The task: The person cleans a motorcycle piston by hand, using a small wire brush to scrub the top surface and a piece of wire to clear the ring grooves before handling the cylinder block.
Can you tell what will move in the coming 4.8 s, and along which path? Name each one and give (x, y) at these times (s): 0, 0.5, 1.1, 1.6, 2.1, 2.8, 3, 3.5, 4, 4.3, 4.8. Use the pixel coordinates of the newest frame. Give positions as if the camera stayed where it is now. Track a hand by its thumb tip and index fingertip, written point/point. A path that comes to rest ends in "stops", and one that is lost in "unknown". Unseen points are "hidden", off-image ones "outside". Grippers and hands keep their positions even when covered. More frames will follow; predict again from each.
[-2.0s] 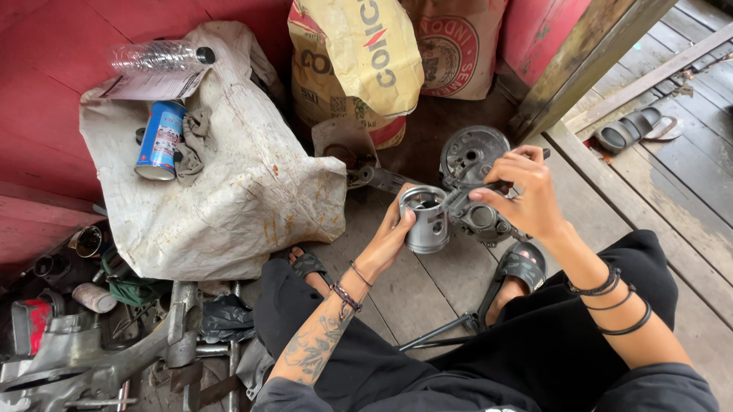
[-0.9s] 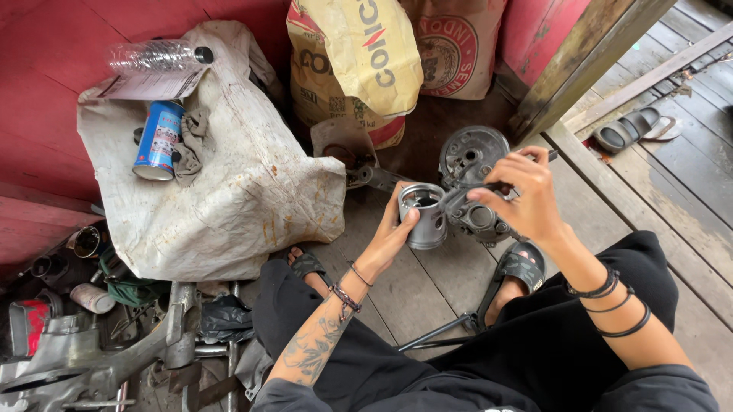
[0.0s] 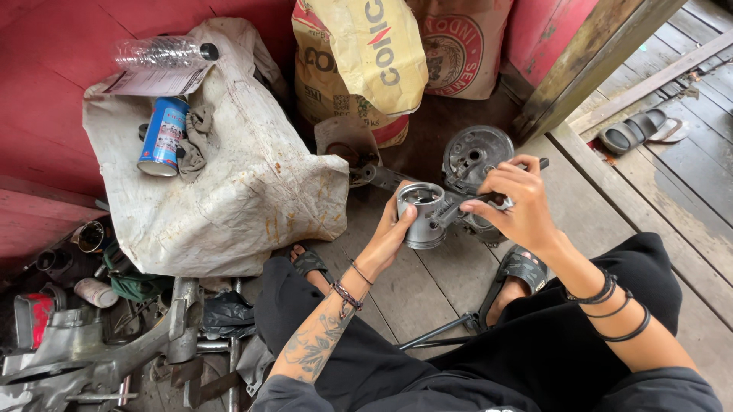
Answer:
silver metal piston: (421, 215) (422, 209) (423, 208) (424, 208) (420, 209) (428, 215) (431, 219) (427, 221) (415, 193) (401, 170) (417, 191)
small black-handled wire brush: (488, 195) (469, 215) (470, 212) (494, 195) (472, 208) (490, 201) (498, 198) (507, 186) (540, 149) (483, 168) (456, 182)
left hand: (418, 202)/(422, 182) (421, 200)/(422, 181) (427, 202)/(427, 182) (427, 187)/(414, 175) (422, 189)/(410, 178) (423, 198)/(428, 183) (429, 200)/(429, 185) (431, 191)/(426, 185) (415, 191)/(409, 167) (382, 154)/(383, 160) (387, 176)/(413, 191)
right hand: (460, 208)/(483, 202) (438, 235)/(464, 228) (440, 230)/(465, 221) (452, 210)/(478, 205) (434, 226)/(459, 220) (449, 218)/(478, 214) (454, 214)/(481, 210) (472, 201)/(497, 196) (522, 146)/(525, 159) (464, 190)/(476, 174) (422, 217)/(440, 168)

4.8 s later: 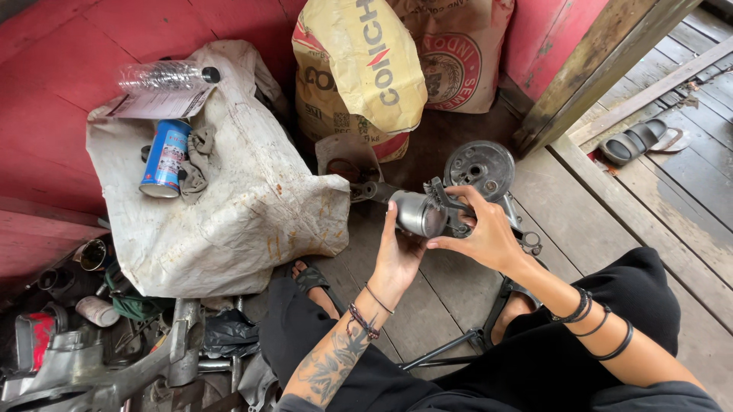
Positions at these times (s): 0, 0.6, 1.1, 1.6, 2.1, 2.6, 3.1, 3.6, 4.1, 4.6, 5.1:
silver metal piston: (418, 214) (444, 241) (430, 224) (426, 224) (429, 232) (429, 236) (427, 243) (429, 246) (425, 238) (432, 233) (429, 225)
small black-handled wire brush: (457, 206) (472, 206) (480, 199) (497, 200) (497, 205) (494, 223) (482, 238) (482, 236) (493, 224) (499, 208) (489, 213)
left hand: (388, 199)/(414, 211) (438, 229)/(442, 216) (417, 213)/(428, 194) (432, 233)/(419, 189) (413, 226)/(414, 186) (421, 229)/(416, 185) (414, 227)/(425, 187) (422, 230)/(434, 194) (415, 226)/(420, 182) (427, 235)/(409, 184) (423, 225)/(408, 180)
right hand: (423, 242)/(440, 192) (454, 228)/(443, 210) (490, 189)/(461, 206) (457, 221)/(489, 205) (454, 228)/(484, 211) (443, 252)/(476, 234) (434, 276)/(470, 252) (435, 276)/(467, 251) (449, 252)/(480, 231) (459, 225)/(488, 211) (445, 232)/(469, 219)

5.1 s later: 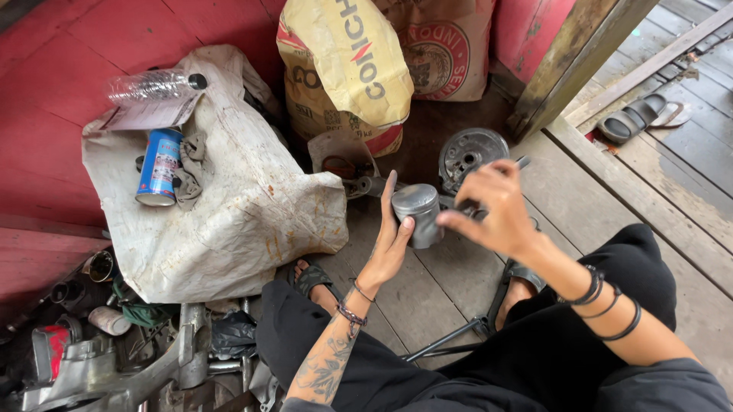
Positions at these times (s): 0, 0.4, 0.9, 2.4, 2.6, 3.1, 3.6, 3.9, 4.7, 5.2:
silver metal piston: (417, 215) (415, 216) (417, 223) (410, 225) (409, 220) (404, 228) (394, 235) (393, 235) (392, 239) (392, 242)
small black-handled wire brush: (475, 199) (483, 192) (488, 188) (471, 209) (479, 196) (476, 194) (458, 223) (458, 220) (456, 223) (456, 229)
left hand: (410, 216)/(393, 172) (411, 219)/(393, 174) (421, 246)/(409, 186) (396, 222)/(404, 191) (395, 219)/(401, 183) (408, 238)/(399, 177) (386, 237)/(404, 175) (384, 234)/(407, 174) (376, 242)/(406, 173) (378, 249)/(404, 174)
right hand: (433, 221)/(457, 207) (441, 210)/(470, 196) (449, 204)/(477, 192) (436, 234)/(464, 219) (441, 216)/(469, 200) (443, 211)/(470, 197) (429, 248)/(452, 227) (429, 247)/(450, 224) (431, 243)/(454, 228) (431, 254)/(452, 234)

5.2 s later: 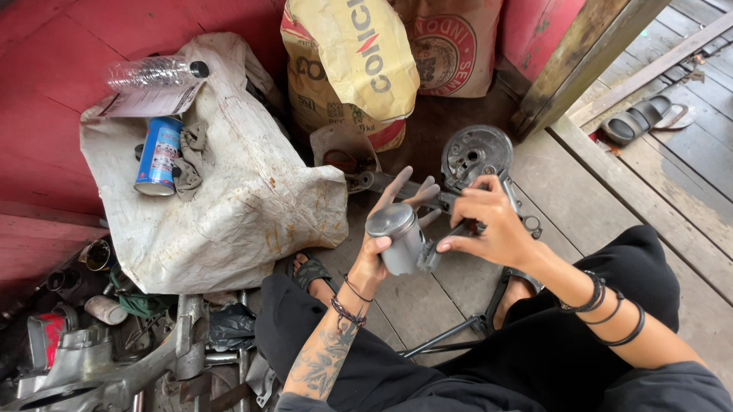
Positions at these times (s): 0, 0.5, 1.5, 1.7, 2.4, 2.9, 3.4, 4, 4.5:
silver metal piston: (396, 238) (418, 214) (406, 216) (394, 216) (411, 212) (415, 219) (414, 225) (414, 229) (407, 239)
small black-handled wire brush: (462, 227) (485, 194) (485, 182) (463, 211) (481, 189) (483, 193) (472, 204) (484, 195) (467, 208)
left hand: (383, 245)/(410, 169) (403, 205)/(394, 171) (388, 210)/(415, 179) (373, 207)/(408, 181) (375, 199)/(409, 176) (390, 209)/(411, 175) (425, 248)/(416, 173) (417, 254)/(422, 174) (396, 261)/(426, 178)
right hand: (435, 251)/(456, 232) (444, 213)/(467, 201) (453, 195)/(474, 189) (437, 224)/(455, 216) (447, 200)/(473, 196) (445, 208)/(471, 200) (445, 220)/(469, 214) (468, 204)/(484, 205) (448, 216)/(468, 218)

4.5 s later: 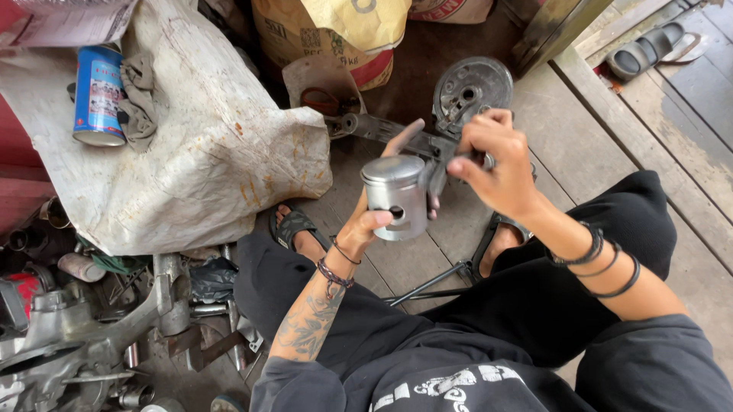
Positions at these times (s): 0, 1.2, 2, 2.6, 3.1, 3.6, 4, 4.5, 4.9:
silver metal piston: (396, 197) (385, 198) (385, 197) (390, 199) (386, 190) stops
small black-handled wire brush: (465, 158) (453, 144) (452, 143) (461, 149) (456, 140) (460, 137) (460, 145) (456, 133) (453, 154)
left hand: (384, 225)/(419, 122) (368, 231)/(417, 117) (368, 228)/(413, 112) (373, 230)/(414, 115) (386, 223)/(391, 107) (401, 209)/(376, 106) (403, 205)/(375, 103) (402, 211)/(369, 106) (396, 208)/(371, 112)
right hand: (444, 169)/(465, 169) (440, 153)/(455, 160) (437, 141)/(456, 156) (435, 162)/(449, 166) (434, 144)/(452, 150) (435, 146)/(456, 146) (433, 161)/(452, 155) (435, 139)/(456, 142) (424, 174)/(448, 168)

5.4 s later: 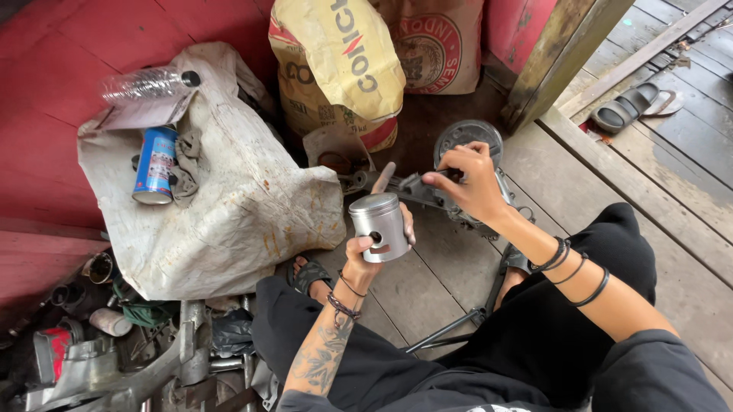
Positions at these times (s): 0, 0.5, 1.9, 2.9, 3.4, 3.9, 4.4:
silver metal piston: (379, 227) (373, 225) (383, 204) (398, 206) (403, 210) (397, 206) (398, 205)
small black-handled wire brush: (441, 174) (473, 157) (450, 172) (453, 177) (455, 182) (454, 172) (457, 174)
left hand: (366, 245)/(392, 165) (354, 245)/(402, 172) (340, 194)/(393, 174) (397, 217)/(385, 168) (412, 226)/(381, 170) (411, 224)/(375, 169) (410, 219)/(377, 168)
right hand: (423, 176)/(443, 178) (466, 139)/(464, 160) (434, 174)/(451, 182) (435, 181)/(454, 183) (435, 191)/(460, 191) (434, 181)/(459, 177) (437, 186)/(461, 178)

